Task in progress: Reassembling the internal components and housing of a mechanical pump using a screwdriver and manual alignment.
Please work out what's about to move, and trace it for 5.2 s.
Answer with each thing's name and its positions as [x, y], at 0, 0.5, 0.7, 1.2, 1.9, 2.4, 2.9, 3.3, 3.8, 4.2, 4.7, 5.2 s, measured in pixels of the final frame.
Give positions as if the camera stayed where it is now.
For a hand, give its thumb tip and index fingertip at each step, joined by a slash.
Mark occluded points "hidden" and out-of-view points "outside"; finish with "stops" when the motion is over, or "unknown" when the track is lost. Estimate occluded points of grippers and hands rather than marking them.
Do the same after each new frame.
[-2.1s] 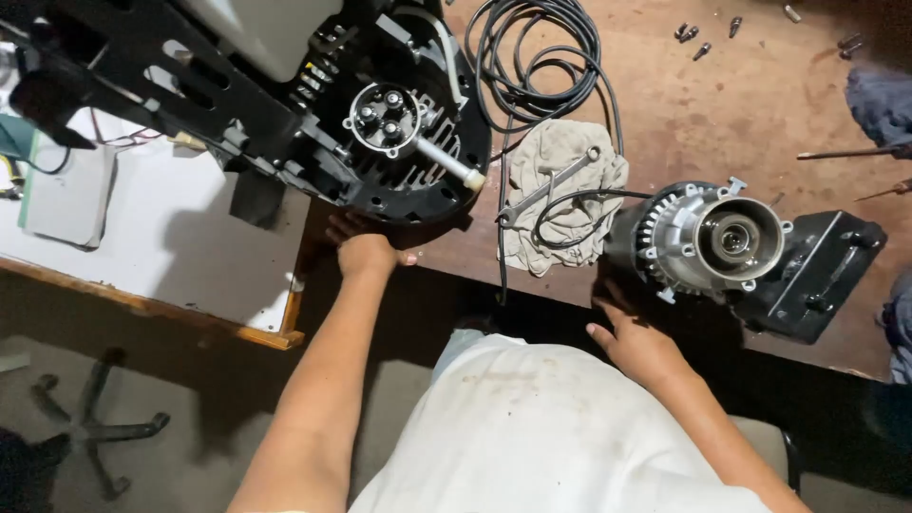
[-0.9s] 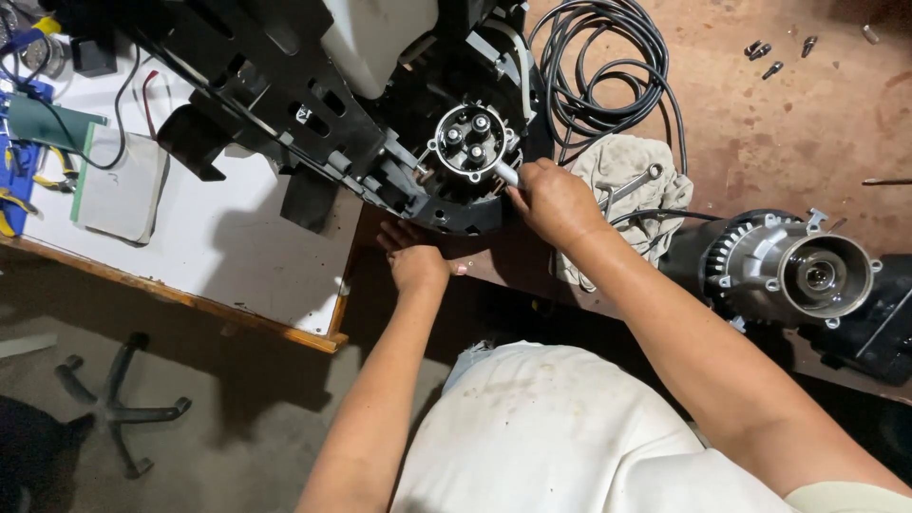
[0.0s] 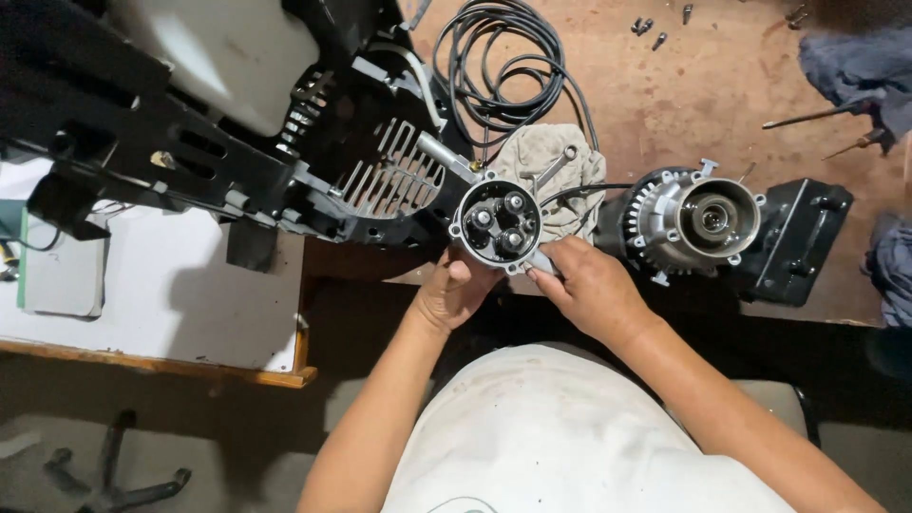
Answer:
silver pump head with pipes: [499, 222] [585, 209] [596, 208] [631, 204] [647, 203] [674, 199] [690, 196] [732, 193] [778, 198] stops
left hand: [465, 265]/[491, 207] [564, 238]/[563, 166] [589, 239]/[570, 157] [644, 251]/[606, 145] [659, 253]/[621, 140] [693, 251]/[660, 130] [701, 252]/[688, 129] [726, 262]/[762, 139] [733, 252]/[841, 185] [723, 257]/[842, 180] [714, 270]/[826, 187] [724, 234]/[825, 180]
right hand: [531, 273]/[539, 252] [607, 303]/[616, 260] [691, 328]/[687, 292] [752, 307]/[755, 269] [782, 276]/[791, 238] [810, 277]/[818, 243] [833, 279]/[841, 245] [849, 298]/[855, 267] [845, 300]/[852, 269] [870, 285]/[897, 243] [860, 225]/[886, 192] [868, 199]/[882, 186]

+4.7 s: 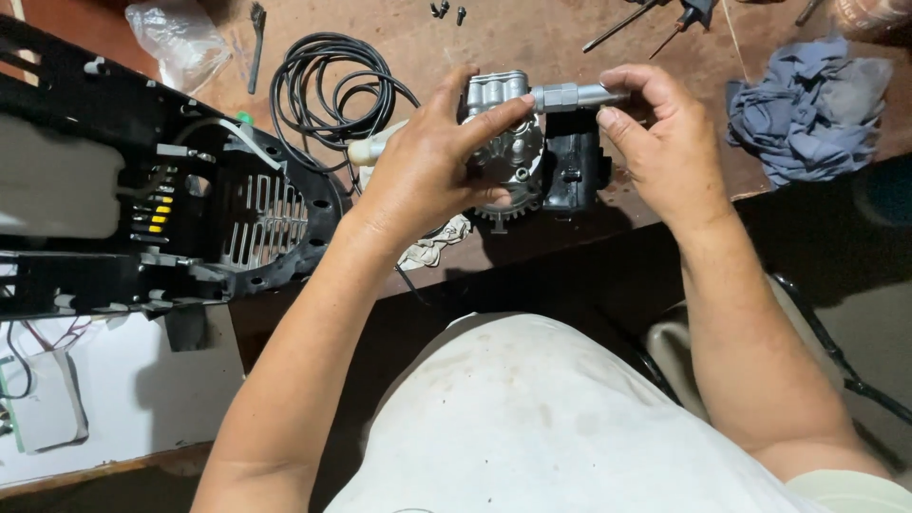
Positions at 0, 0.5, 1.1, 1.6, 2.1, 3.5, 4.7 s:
silver pump head with pipes: [500, 125] [505, 118] [504, 122] [512, 111] [511, 110] [503, 119] [505, 117]
left hand: [501, 206]/[527, 100] [493, 171]/[529, 93] [510, 202]/[484, 64] [520, 172]/[481, 90] [517, 173]/[482, 88] [423, 141]/[432, 114] [528, 184]/[500, 43]
right hand: [602, 116]/[601, 80] [604, 90]/[602, 74] [608, 98]/[604, 79] [614, 90]/[615, 72] [612, 93]/[613, 71] [625, 78]/[616, 73] [621, 82]/[614, 72]

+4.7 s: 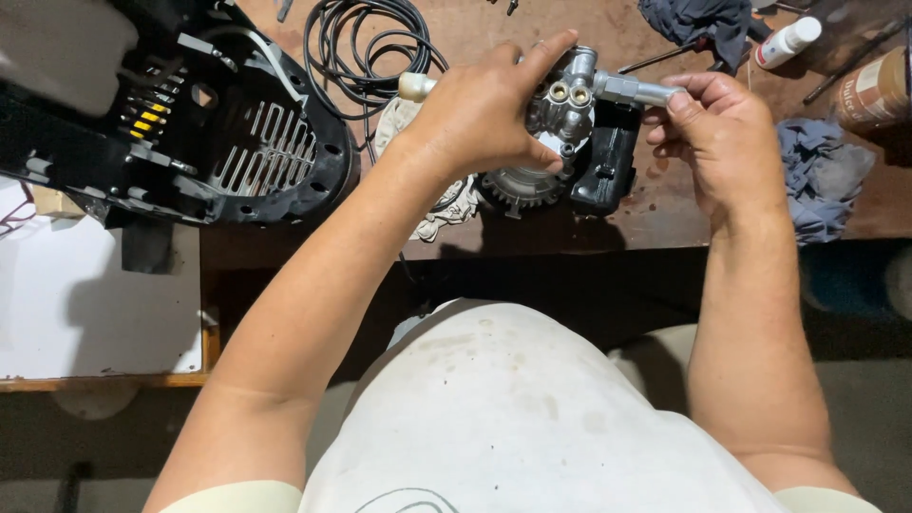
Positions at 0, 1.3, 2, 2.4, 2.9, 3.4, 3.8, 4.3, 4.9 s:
silver pump head with pipes: [554, 103] [495, 46] [483, 59] [481, 63] [456, 62] [454, 73] [473, 80] [484, 91] [473, 82]
electric motor with black switch box: [553, 167] [551, 151] [559, 201] [554, 201] [545, 207] stops
left hand: [559, 173]/[573, 28] [464, 41]/[495, 13] [450, 20]/[479, 51] [451, 45]/[489, 32] [397, 41]/[456, 13] [418, 70]/[427, 8] [437, 75]/[449, 12] [446, 50]/[462, 40] [439, 45]/[464, 50]
right hand: [670, 98]/[666, 87] [608, 176]/[623, 109] [590, 251]/[653, 209] [586, 255]/[658, 217] [451, 135]/[534, 41] [455, 153]/[528, 45] [473, 162]/[546, 61] [487, 153]/[544, 76] [471, 123]/[523, 55]

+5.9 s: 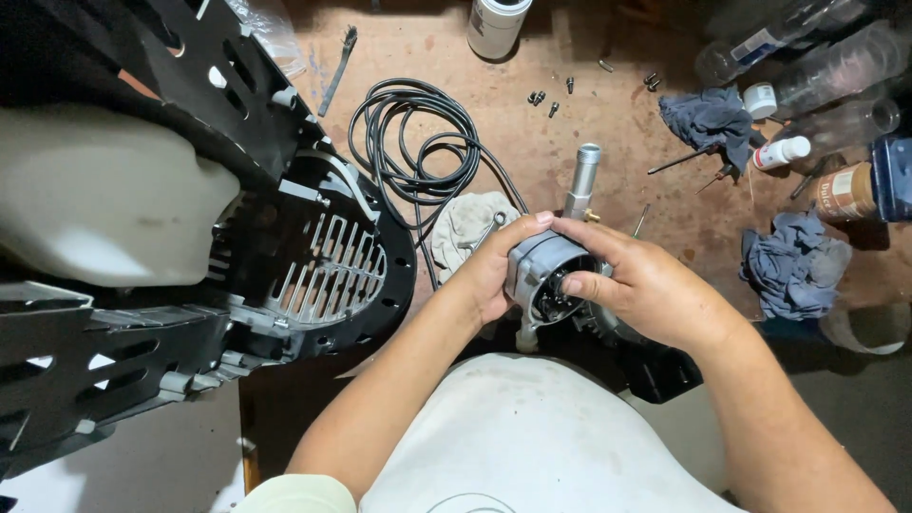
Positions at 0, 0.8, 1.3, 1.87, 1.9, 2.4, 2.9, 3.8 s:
silver pump head with pipes: [550, 275] [540, 280] [535, 280] [543, 275] [542, 275] [564, 244] [716, 231] [710, 279]
left hand: [552, 219]/[569, 227] [542, 218]/[559, 232] [533, 221]/[551, 236] [537, 209]/[555, 225] [539, 208]/[556, 223] [531, 183]/[559, 194] [719, 179]/[690, 171] [719, 315]/[747, 242]
right hand: [554, 279]/[552, 216] [542, 288]/[538, 223] [546, 296]/[534, 232] [536, 320]/[542, 219] [534, 320]/[539, 215] [605, 304]/[632, 195] [780, 281]/[763, 177] [822, 354]/[776, 306]

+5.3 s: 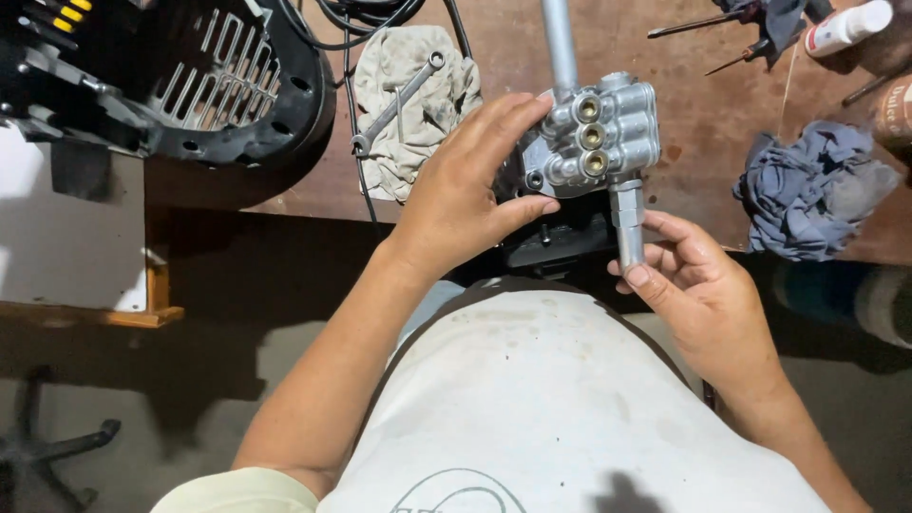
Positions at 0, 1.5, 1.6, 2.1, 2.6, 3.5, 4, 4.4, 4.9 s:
silver pump head with pipes: [591, 140] [608, 130] [601, 134] [605, 128] [585, 143] [594, 136] [591, 138] [597, 132] [613, 115]
left hand: [554, 210]/[549, 102] [585, 159]/[514, 98] [584, 151]/[512, 98] [648, 141]/[549, 95] [638, 141]/[541, 106] [642, 136]/[544, 105] [642, 136]/[540, 104] [644, 143]/[539, 102] [635, 140]/[531, 97]
right hand: [633, 273]/[639, 219] [689, 185]/[683, 153] [719, 144]/[724, 113] [728, 148]/[731, 128] [722, 152]/[722, 138] [721, 154]/[716, 144] [725, 149]/[719, 138] [728, 142]/[726, 128] [691, 164]/[665, 120]

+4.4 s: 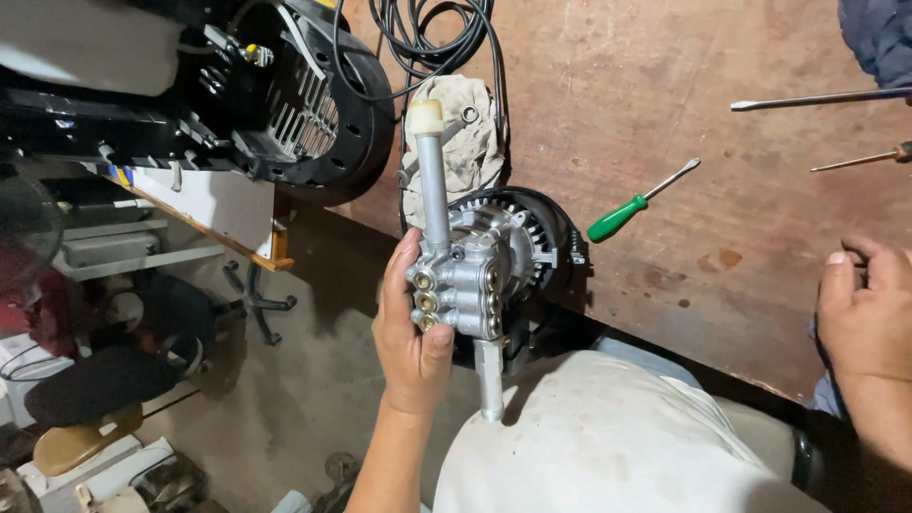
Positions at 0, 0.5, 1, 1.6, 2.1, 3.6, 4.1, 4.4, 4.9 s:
silver pump head with pipes: [460, 285] [455, 281] [418, 301] [371, 299] [404, 289] [444, 264] [438, 269] stops
electric motor with black switch box: [513, 264] [513, 264] [530, 268] [521, 264] [533, 266] [489, 231] [481, 245] stops
left hand: [443, 330]/[413, 247] [439, 325]/[407, 241] [399, 318]/[396, 237] [398, 299]/[385, 223] [407, 259]/[433, 208] [300, 264]/[326, 208] [369, 398]/[337, 312] [459, 364]/[368, 267] [473, 332]/[405, 231]
right hand: [841, 261]/[852, 240] [613, 323]/[610, 262] [502, 337]/[518, 265] [514, 291]/[507, 234] [485, 246]/[492, 204] [539, 281]/[544, 233] [649, 223]/[637, 209] [626, 177]/[621, 163] [644, 132]/[641, 118]

